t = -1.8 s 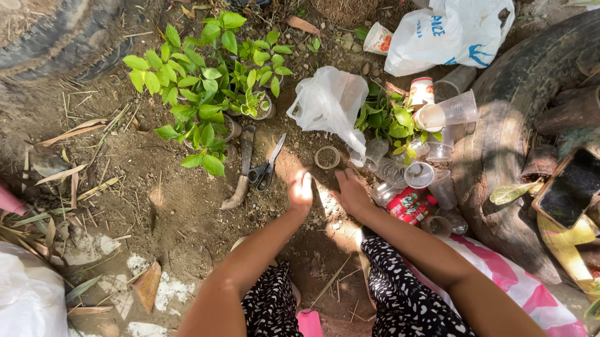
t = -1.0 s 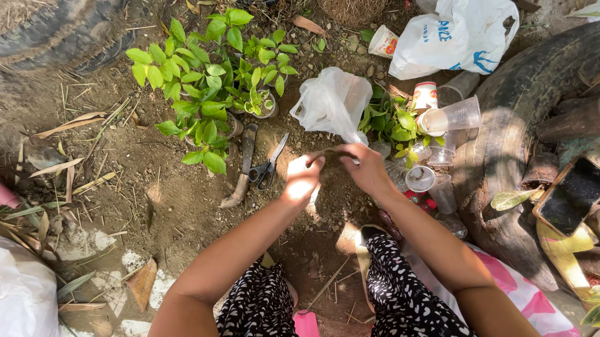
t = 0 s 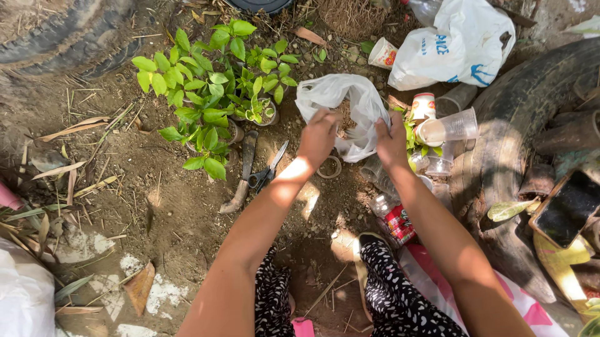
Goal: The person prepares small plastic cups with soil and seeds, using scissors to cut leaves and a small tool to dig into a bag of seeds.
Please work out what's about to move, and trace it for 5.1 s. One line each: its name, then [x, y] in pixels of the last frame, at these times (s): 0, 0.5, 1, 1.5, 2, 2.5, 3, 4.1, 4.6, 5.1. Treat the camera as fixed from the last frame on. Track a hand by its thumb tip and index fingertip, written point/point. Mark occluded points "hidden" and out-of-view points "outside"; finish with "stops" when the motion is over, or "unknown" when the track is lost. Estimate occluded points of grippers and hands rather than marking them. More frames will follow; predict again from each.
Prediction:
small clear plastic cup with soil: [328, 167] [328, 167] [328, 167] [328, 167] [328, 167] [309, 169] [310, 176] [303, 184] stops
translucent white plastic bag of brown seeds: [343, 114] [341, 121] [347, 123] [353, 124] [343, 125] [328, 145] stops
left hand: [336, 126]/[340, 118] [325, 131]/[333, 120] [334, 136]/[334, 130] [337, 162]/[341, 159] [324, 165]/[333, 151] [318, 182]/[315, 154] [322, 181]/[316, 152] [313, 191]/[308, 167] [315, 191]/[311, 167] [319, 189]/[311, 169]
right hand: [379, 120]/[378, 120] [382, 129]/[382, 127] [389, 149]/[387, 136] [362, 165]/[357, 156] [352, 180]/[341, 171] [335, 138]/[325, 130] [324, 161]/[320, 155] [325, 192]/[329, 170] [337, 172]/[337, 166] [321, 175]/[318, 167]

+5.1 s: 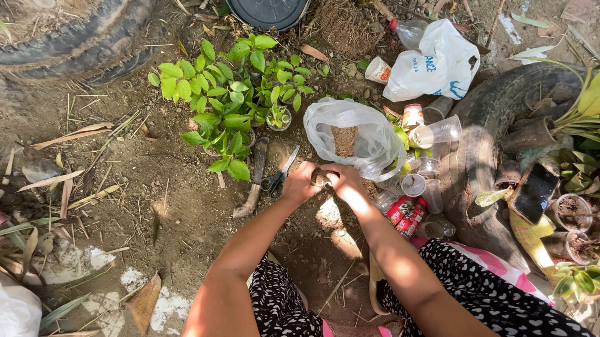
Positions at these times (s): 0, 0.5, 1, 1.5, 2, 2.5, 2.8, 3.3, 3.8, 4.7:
small clear plastic cup with soil: [321, 178] [327, 176] [330, 173] [329, 173] [321, 174] [320, 176] [320, 176] [320, 172] [312, 169] [314, 166]
left hand: [324, 187]/[316, 169] [328, 186]/[319, 169] [300, 184]/[298, 166] [309, 166]/[308, 162] [317, 170]/[322, 163] [322, 169]/[317, 169] [323, 172]/[316, 170] [318, 168]/[311, 164] [302, 165]/[302, 165] [306, 171]/[302, 164]
right hand: [327, 173]/[323, 166] [327, 178]/[328, 168] [333, 174]/[333, 160] [334, 175]/[330, 162] [324, 177]/[321, 164] [325, 179]/[320, 167] [323, 177]/[317, 171] [320, 171]/[318, 161] [325, 169]/[327, 151] [326, 162]/[324, 156]

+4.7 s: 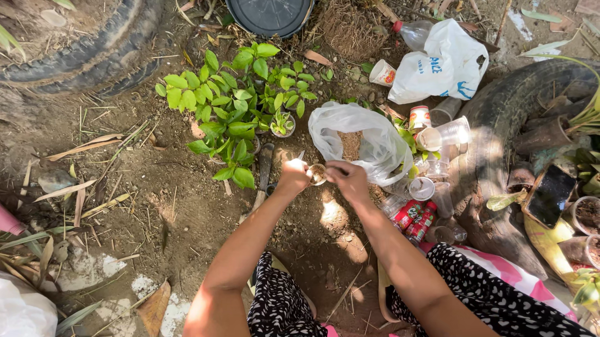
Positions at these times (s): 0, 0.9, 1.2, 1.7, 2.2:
small clear plastic cup with soil: [317, 174] [320, 177] [323, 178] [332, 174] [332, 173]
left hand: [309, 180]/[306, 172] [308, 181]/[310, 173] [315, 176]/[314, 174] [326, 173]/[323, 174] [325, 168]/[323, 168]
right hand: [329, 171]/[327, 165] [336, 189]/[336, 185] [321, 177]/[319, 168] [362, 161]/[351, 152] [350, 162]/[339, 152]

